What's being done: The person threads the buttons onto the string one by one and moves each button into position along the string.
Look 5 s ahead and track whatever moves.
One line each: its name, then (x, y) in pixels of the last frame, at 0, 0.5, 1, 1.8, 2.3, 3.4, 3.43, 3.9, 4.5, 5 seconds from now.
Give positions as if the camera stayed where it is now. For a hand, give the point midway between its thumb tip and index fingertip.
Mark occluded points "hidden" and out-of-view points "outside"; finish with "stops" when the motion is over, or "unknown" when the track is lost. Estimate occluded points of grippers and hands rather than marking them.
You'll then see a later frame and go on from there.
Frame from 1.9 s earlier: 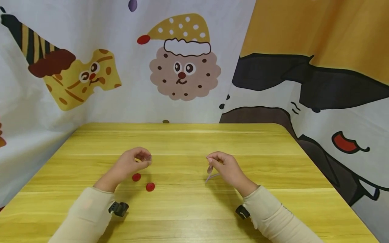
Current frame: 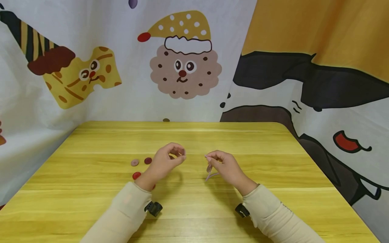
pink button: (185, 153) (190, 155) (194, 155) (197, 156) stops
left hand: (186, 155) (192, 156) (196, 156) (200, 158) (201, 158) stops

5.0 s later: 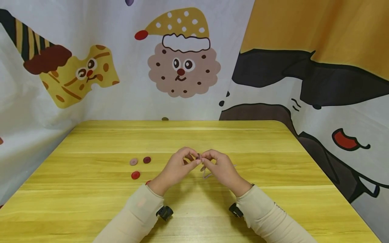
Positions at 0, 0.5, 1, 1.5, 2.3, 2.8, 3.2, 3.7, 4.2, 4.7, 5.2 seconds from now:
pink button: (198, 157) (200, 157) (200, 158) (199, 159) (197, 161) (195, 163) (197, 164) (196, 164) (196, 164) (199, 165) (201, 167)

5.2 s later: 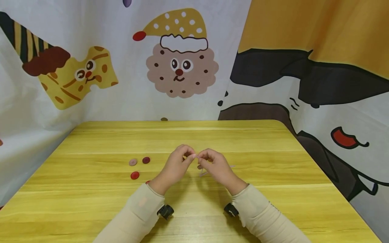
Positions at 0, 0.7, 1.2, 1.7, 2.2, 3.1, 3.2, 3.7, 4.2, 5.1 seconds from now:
pink button: (201, 168) (202, 170) (203, 169) (205, 167) stops
pink button: (200, 166) (202, 169) (203, 167) (205, 165) stops
left hand: (197, 156) (197, 158) (194, 157) (184, 155) (172, 151) (151, 154) (149, 155) (142, 162) (140, 168) (137, 177)
right hand: (198, 160) (197, 161) (199, 159) (201, 157) stops

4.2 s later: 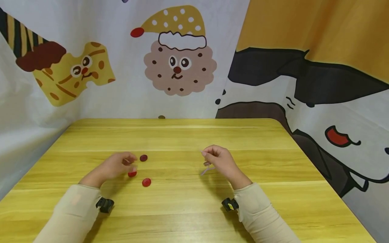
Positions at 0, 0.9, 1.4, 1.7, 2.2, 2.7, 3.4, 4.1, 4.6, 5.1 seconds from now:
red button: (132, 173) (132, 173) (133, 173) (133, 172) (133, 172) (138, 163) (150, 153) (169, 150) (180, 149) (187, 148)
left hand: (137, 166) (135, 175) (134, 176) (134, 176) (135, 175) (141, 166) (152, 156) (172, 152) (182, 151) (190, 150)

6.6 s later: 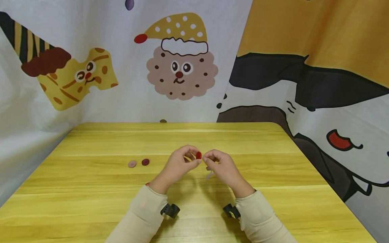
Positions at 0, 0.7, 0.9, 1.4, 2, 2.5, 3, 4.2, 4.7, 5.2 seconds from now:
pale pink string: (210, 175) (210, 175) (210, 174) (210, 175) (211, 174) (211, 174) (210, 173) (209, 174) (207, 175) (201, 176)
pink button: (209, 169) (208, 170) (208, 169) (208, 169) (208, 168) (209, 167) (209, 167) (207, 168) (204, 168) (201, 168)
pink button: (208, 168) (208, 168) (208, 168) (208, 168) (208, 167) (209, 166) (208, 166) (206, 166) (204, 167) (201, 167)

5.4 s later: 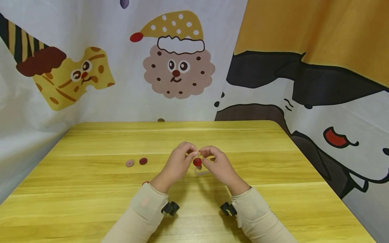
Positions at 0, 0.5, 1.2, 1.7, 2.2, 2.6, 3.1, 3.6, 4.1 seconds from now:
pale pink string: (198, 173) (198, 173) (200, 174) (200, 175) (204, 175) (206, 176) stops
pink button: (199, 168) (200, 168) (198, 170) (199, 169) (203, 170) (204, 171) (204, 170) (206, 170) (207, 171)
pink button: (199, 167) (200, 167) (197, 169) (199, 167) (202, 169) (204, 170) stops
red button: (197, 162) (197, 162) (196, 165) (198, 165) (201, 166) (204, 167) stops
left hand: (199, 154) (199, 154) (199, 153) (197, 153) (196, 153) (195, 154) (195, 154) (191, 154) (180, 152)

